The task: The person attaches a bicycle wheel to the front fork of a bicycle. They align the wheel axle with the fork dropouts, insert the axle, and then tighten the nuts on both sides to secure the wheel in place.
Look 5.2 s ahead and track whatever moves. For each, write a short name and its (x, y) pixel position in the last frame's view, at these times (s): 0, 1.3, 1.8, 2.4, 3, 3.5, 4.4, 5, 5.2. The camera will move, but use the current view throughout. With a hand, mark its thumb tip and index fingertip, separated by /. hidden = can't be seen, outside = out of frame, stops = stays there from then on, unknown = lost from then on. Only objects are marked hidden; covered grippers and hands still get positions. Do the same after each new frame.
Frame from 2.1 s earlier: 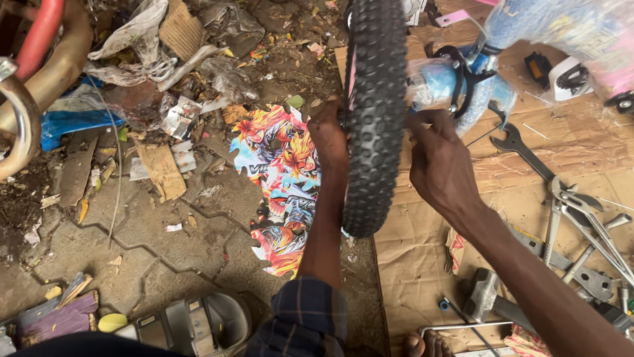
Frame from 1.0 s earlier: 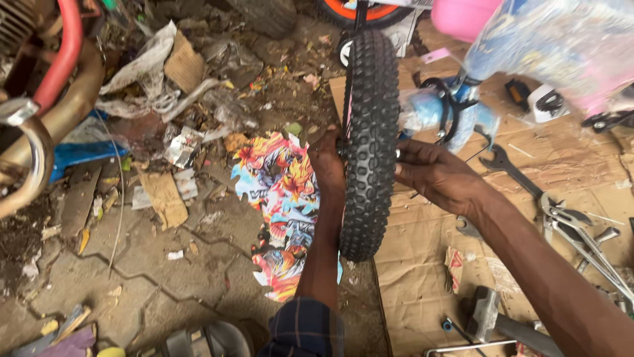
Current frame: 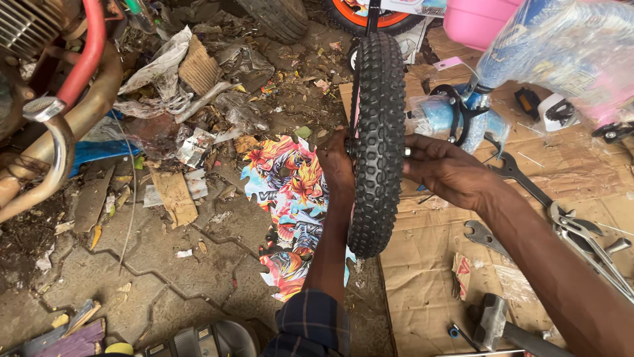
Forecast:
bicycle wheel with black tire and pink rim: (377, 147) (375, 152) (368, 148) (343, 138) (340, 160) (357, 144) (369, 150) stops
silver axle nut: (407, 152) hidden (442, 217) stops
silver axle nut: hidden hidden hidden hidden hidden (398, 157) (403, 161) (413, 160) (416, 161)
left hand: (339, 134)/(352, 138) (338, 132)/(351, 138) (329, 136)/(345, 148) (280, 132)/(256, 68) (352, 113)/(331, 104) (369, 90)/(360, 83) (382, 92)/(385, 97) (393, 89)/(392, 98) (394, 89)/(395, 98)
right hand: (400, 165)/(388, 145) (415, 190)/(414, 185) (420, 206)/(416, 180) (393, 201)/(403, 153) (392, 147)/(379, 120) (414, 148)/(393, 158) (405, 164)/(394, 155) (407, 174)/(394, 154) (407, 171)/(396, 154)

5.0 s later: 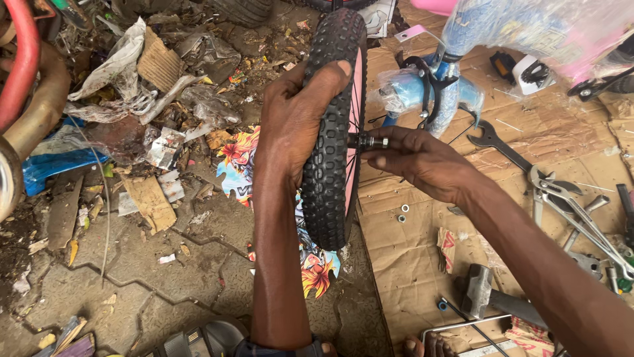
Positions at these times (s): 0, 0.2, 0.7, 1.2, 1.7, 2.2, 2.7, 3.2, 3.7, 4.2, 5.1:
bicycle wheel with black tire and pink rim: (335, 137) (336, 138) (336, 136) (337, 124) (338, 127) (336, 132) (332, 131) (306, 134) (304, 132) (339, 141) (438, 105)
plastic-wrapped blue and pink bicycle frame with fork: (474, 40) (474, 40) (474, 40) (474, 40) (474, 40) (474, 40) (474, 40) (474, 40) (473, 31) (555, 15) (588, 19)
silver axle nut: (383, 142) (386, 143) (388, 142) (393, 130) hidden hidden hidden hidden (415, 214) stops
left hand: (340, 71)/(346, 79) (342, 71)/(349, 79) (344, 65)/(348, 80) (349, 40)/(350, 55) (353, 40)/(352, 63) (346, 48)/(349, 71) (337, 56)/(340, 69) (278, 60)/(253, 49) (280, 92)/(241, 70) (318, 128)/(292, 89) (443, 79)/(406, 36)
right hand: (377, 159)/(363, 138) (377, 155)/(364, 137) (380, 153)/(368, 136) (385, 146)/(370, 125) (388, 134)/(386, 138) (375, 140)/(374, 133) (386, 146)/(388, 139) (405, 203)/(408, 191) (445, 119)/(436, 116) (575, 49)/(526, 61) (575, 47)/(566, 42)

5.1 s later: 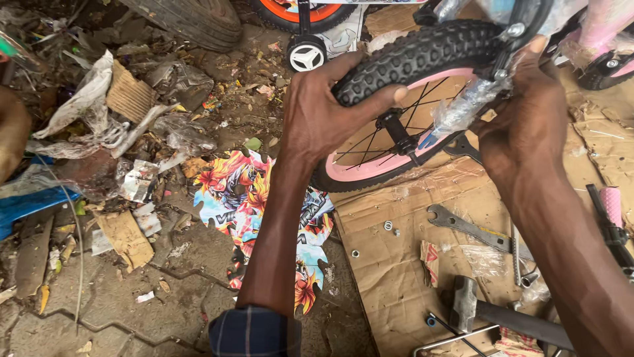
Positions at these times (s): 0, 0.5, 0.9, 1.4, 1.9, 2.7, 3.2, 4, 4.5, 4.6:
plastic-wrapped blue and pink bicycle frame with fork: (525, 35) (507, 37) (502, 32) (501, 37) (492, 41) (502, 46) stops
left hand: (401, 95)/(363, 53) (398, 84)/(362, 51) (407, 81)/(363, 53) (423, 86)/(373, 66) (422, 49)/(367, 43) (426, 33)/(384, 20) (424, 35)/(376, 37) (432, 35)/(384, 34) (431, 35)/(383, 43) (430, 36)/(382, 46)
right hand: (524, 54)/(515, 50) (515, 53)/(498, 61) (516, 50)/(497, 47) (509, 62)/(486, 58) (484, 78)/(471, 74) (439, 143)/(456, 132) (446, 144)/(456, 135) (384, 227)/(385, 222) (428, 153)/(433, 149) (426, 153)/(431, 149)

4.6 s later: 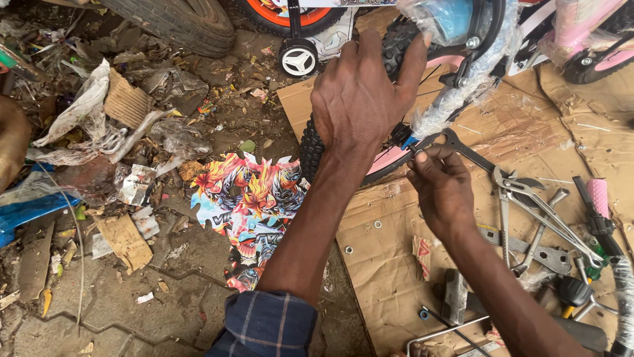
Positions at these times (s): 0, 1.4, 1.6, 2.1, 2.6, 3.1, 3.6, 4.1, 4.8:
left hand: (421, 45)/(375, 54) (420, 45)/(373, 38) (421, 46)/(375, 43) (421, 44)/(376, 39) (424, 48)/(376, 44) (423, 42)/(376, 32) (425, 45)/(375, 33) (425, 44)/(378, 34) (424, 43)/(377, 59)
right hand: (421, 156)/(426, 153) (404, 161)/(412, 168) (432, 160)/(431, 157) (416, 165)/(423, 155) (415, 164)/(422, 154) (416, 163)/(424, 155) (417, 159)/(418, 155) (410, 159)/(415, 163) (393, 175)/(413, 168)

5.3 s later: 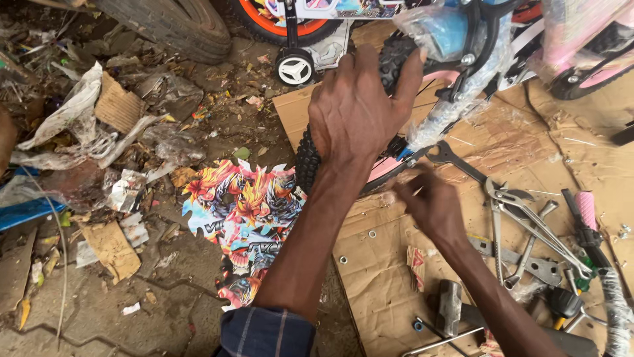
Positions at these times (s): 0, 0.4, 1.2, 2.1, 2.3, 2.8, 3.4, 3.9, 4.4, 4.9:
left hand: (419, 58)/(373, 72) (420, 57)/(374, 71) (422, 57)/(377, 71) (418, 56)/(373, 73) (417, 58)/(373, 77) (415, 61)/(371, 75) (418, 61)/(376, 75) (417, 60)/(373, 73) (419, 60)/(374, 44) (424, 61)/(378, 55)
right hand: (390, 186)/(405, 183) (389, 189)/(403, 181) (393, 179)/(405, 177) (411, 160)/(407, 176) (414, 154)/(408, 175) (413, 158)/(408, 177) (410, 161)/(417, 171) (407, 157)/(403, 177) (381, 236)/(376, 230) (348, 262)/(339, 256)

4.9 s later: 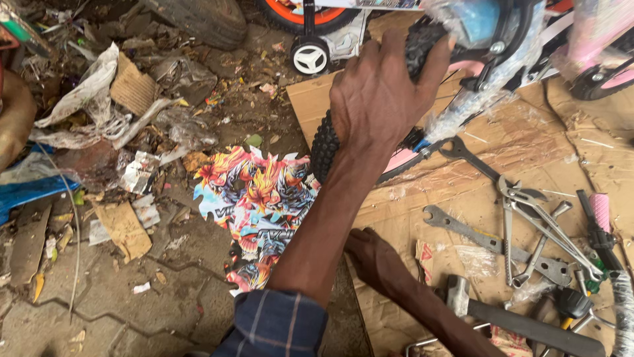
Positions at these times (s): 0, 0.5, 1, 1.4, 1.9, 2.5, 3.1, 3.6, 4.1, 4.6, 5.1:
bicycle wheel with black tire and pink rim: (410, 123) (396, 117) (402, 123) (451, 151) (469, 156) (469, 156) (475, 156) (468, 158) (463, 155) stops
plastic-wrapped blue and pink bicycle frame with fork: (515, 42) (515, 42) (533, 26) (533, 25) (562, 35) (567, 24) (575, 23) stops
silver axle nut: hidden hidden hidden hidden hidden hidden (610, 141) (613, 145) (609, 126) (617, 128) (613, 131)
left hand: (448, 48)/(399, 41) (380, 81)/(380, 92) (386, 102)/(387, 129) (543, 213)/(485, 212) (481, 192)/(429, 173) (437, 108)/(435, 51) (423, 36)/(439, 62) (404, 41)/(416, 78) (405, 53)/(418, 74) (401, 47)/(408, 65) (407, 46)/(413, 86)
right hand: (354, 253)/(345, 247) (446, 224)/(437, 211) (550, 44)/(562, 26) (537, 26)/(535, 16) (531, 101)/(535, 80) (577, 69)/(577, 43) (617, 145)/outside (621, 145)/(633, 144) (613, 124)/(627, 124) (620, 129)/outside (617, 134)/(627, 133)

